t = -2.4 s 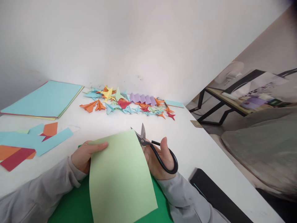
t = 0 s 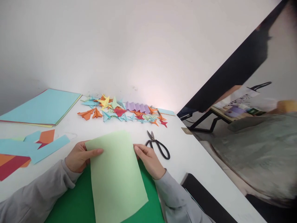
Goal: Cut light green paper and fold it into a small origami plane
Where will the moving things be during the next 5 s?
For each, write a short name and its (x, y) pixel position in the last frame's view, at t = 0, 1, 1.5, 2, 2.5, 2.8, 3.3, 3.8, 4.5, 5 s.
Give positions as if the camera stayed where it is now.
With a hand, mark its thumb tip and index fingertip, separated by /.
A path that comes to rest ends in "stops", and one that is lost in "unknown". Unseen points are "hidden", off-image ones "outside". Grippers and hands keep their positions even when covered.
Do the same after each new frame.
light green paper sheet: (116, 174) (76, 154) (48, 145) (81, 125) stops
light green origami paper: (118, 174) (127, 155) (125, 158) (129, 156) (120, 155) (117, 151) (118, 137) (115, 139) (118, 140) (117, 140)
left hand: (105, 150)/(105, 146) (74, 128)/(69, 136) (78, 139)/(79, 128) (102, 153)/(121, 147) (106, 154)/(115, 144) (102, 151)/(111, 137) (101, 144)/(104, 129) (104, 144)/(111, 137) (113, 147)/(119, 144) (114, 147)/(119, 144)
right hand: (135, 146)/(131, 150) (139, 142)/(141, 146) (136, 143)/(137, 144) (140, 141)/(140, 140) (139, 146)/(135, 141) (130, 156)/(124, 147) (131, 141)/(132, 131) (128, 142)/(127, 134) stops

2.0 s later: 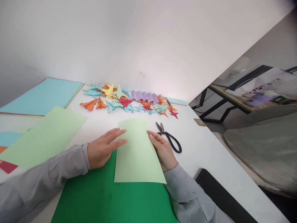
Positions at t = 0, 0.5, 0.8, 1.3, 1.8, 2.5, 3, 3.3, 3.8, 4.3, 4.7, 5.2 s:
light green origami paper: (136, 151) (126, 150) (123, 146) (124, 130) (121, 132) (123, 133) stops
left hand: (107, 147)/(128, 141) (111, 149)/(121, 139) (107, 145)/(116, 131) (105, 138)/(108, 121) (108, 137)/(117, 131) (118, 141)/(125, 137) stops
right hand: (149, 134)/(148, 133) (148, 140)/(143, 134) (137, 150)/(131, 140) (138, 134)/(139, 124) (135, 135)/(133, 126) (135, 134)/(134, 128) (135, 133)/(134, 128) stops

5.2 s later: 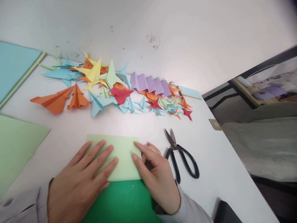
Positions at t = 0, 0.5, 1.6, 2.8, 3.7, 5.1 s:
right hand: (134, 155)/(131, 144) (133, 156)/(132, 143) (138, 155)/(134, 144) (134, 160)/(134, 143) (141, 163)/(136, 154) (135, 154)/(137, 137)

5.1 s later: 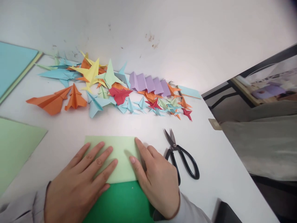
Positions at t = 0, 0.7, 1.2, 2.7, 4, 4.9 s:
left hand: (111, 180)/(118, 163) (110, 181)/(117, 161) (109, 184)/(117, 169) (104, 182)/(115, 166) (92, 183)/(102, 175) (98, 176)/(100, 174)
right hand: (134, 155)/(137, 138) (131, 158)/(135, 139) (131, 159)/(134, 140) (132, 160)/(135, 140) (129, 162)/(134, 140) (129, 163)/(135, 140)

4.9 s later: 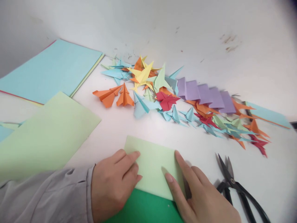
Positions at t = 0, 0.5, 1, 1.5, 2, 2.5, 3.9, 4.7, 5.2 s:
left hand: (138, 175)/(138, 173) (139, 178)/(140, 166) (144, 185)/(140, 157) (146, 191)/(144, 159) (146, 191)/(142, 158) (146, 190)/(142, 158) (142, 183)/(142, 158) (140, 180)/(144, 157) (144, 180)/(144, 157)

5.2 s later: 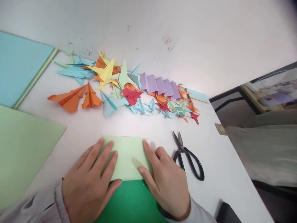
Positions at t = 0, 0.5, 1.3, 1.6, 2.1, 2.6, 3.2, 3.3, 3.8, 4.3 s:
left hand: (120, 175)/(119, 154) (121, 177)/(118, 154) (120, 176)/(118, 152) (121, 175)/(118, 153) (122, 176)/(118, 153) (118, 173)/(118, 152) (114, 167)/(118, 150) (114, 167)/(119, 151) (115, 167)/(119, 149) (109, 169)/(119, 149)
right hand: (139, 164)/(145, 140) (135, 171)/(143, 142) (136, 169)/(141, 143) (136, 169)/(141, 144) (135, 169)/(141, 142) (133, 169)/(142, 141) (131, 175)/(144, 141) (132, 175)/(144, 141) (133, 168)/(143, 141) (132, 168)/(143, 141)

